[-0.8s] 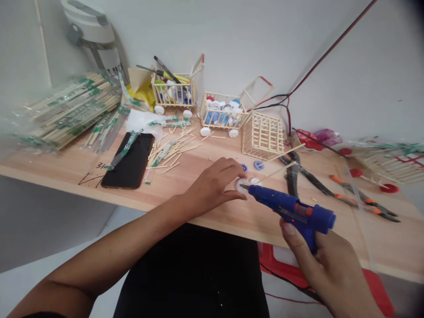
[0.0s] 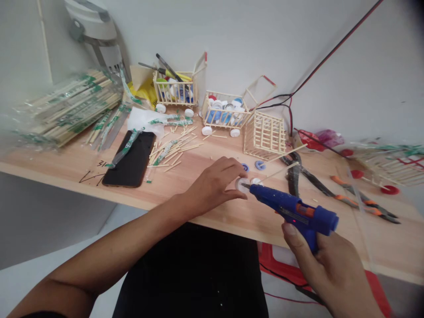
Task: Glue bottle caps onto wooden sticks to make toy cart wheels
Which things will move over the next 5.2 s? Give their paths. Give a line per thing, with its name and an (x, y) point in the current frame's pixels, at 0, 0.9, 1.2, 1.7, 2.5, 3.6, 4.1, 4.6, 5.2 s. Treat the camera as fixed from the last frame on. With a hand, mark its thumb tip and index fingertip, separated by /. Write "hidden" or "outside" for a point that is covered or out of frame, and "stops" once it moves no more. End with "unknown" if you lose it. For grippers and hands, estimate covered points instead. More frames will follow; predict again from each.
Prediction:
blue hot glue gun: (298, 215) (302, 217) (303, 218) (304, 218) (301, 214) (297, 215) (298, 215) (301, 216) (314, 218)
right hand: (286, 228)/(295, 245) (287, 229)/(301, 255) (287, 228)/(298, 250) (288, 229)/(301, 255) (285, 226)/(296, 246) (285, 230)/(297, 250) (285, 228)/(291, 240) (287, 229)/(300, 251) (295, 233)/(318, 267)

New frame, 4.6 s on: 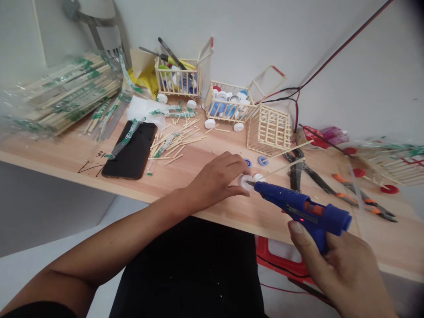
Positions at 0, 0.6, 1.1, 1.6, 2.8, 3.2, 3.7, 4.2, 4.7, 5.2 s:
blue hot glue gun: (307, 212) (320, 214) (307, 212) (303, 211) (307, 211) (309, 212) (307, 210) (308, 213) stops
right hand: (292, 225)/(303, 247) (301, 229)/(321, 263) (293, 224)/(308, 252) (289, 223)/(308, 252) (293, 223)/(305, 244) (292, 226)/(309, 252) (292, 224)/(322, 263) (295, 226)/(314, 259) (293, 225)/(297, 232) (292, 228)/(300, 239)

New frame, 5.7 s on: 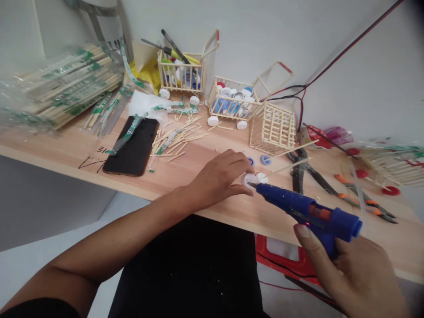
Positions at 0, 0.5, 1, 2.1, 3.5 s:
right hand: (298, 232)/(310, 248) (293, 225)/(307, 245) (294, 223)/(317, 258) (298, 226)/(305, 244) (300, 227)/(307, 241)

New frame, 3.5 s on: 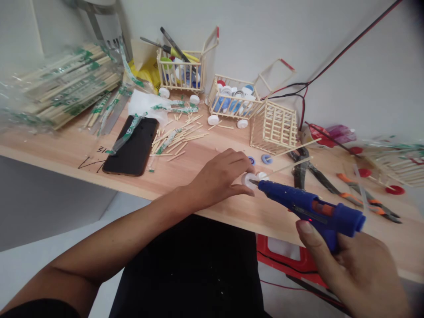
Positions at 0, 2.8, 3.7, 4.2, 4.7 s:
blue hot glue gun: (316, 212) hidden hidden (324, 205) (327, 204)

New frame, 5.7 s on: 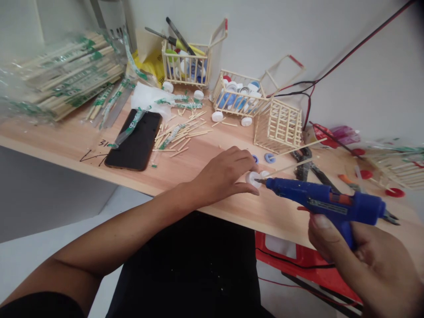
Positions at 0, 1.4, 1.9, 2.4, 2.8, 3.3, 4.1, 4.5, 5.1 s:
blue hot glue gun: (331, 204) (331, 205) (327, 200) (320, 209) (316, 215) (397, 204) (361, 209) (373, 212) (373, 212)
white bottle cap: (254, 179) (254, 179) (255, 179) (253, 178) (254, 175) (257, 172) (256, 172) (255, 171) (254, 169)
left hand: (262, 196)/(257, 175) (261, 195)/(258, 175) (264, 197)/(257, 175) (262, 195)/(256, 174) (261, 189)/(257, 171) (262, 182)/(259, 167) (261, 182)/(257, 166) (258, 181)/(256, 166) (258, 180)/(255, 163)
right hand: (310, 220)/(329, 253) (314, 220)/(325, 248) (319, 211)/(302, 219) unknown

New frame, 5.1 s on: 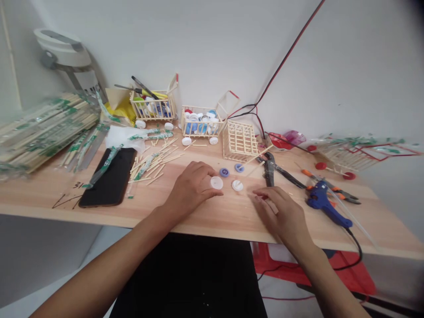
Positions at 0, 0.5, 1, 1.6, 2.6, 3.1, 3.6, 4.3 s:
wooden stick with white cap wheel: (238, 185) (238, 185) (238, 185) (306, 155) (283, 173) (281, 172) (280, 170) (273, 165)
left hand: (222, 192)/(216, 178) (221, 192)/(216, 179) (222, 193)/(216, 180) (224, 195)/(217, 180) (228, 200)/(224, 183) stops
right hand: (257, 199)/(255, 195) (258, 192)/(249, 180) (254, 179)/(249, 181) (276, 174)/(277, 179) (245, 180)/(242, 186) (244, 179)/(240, 186) (242, 179)/(239, 185) (240, 177)/(236, 183)

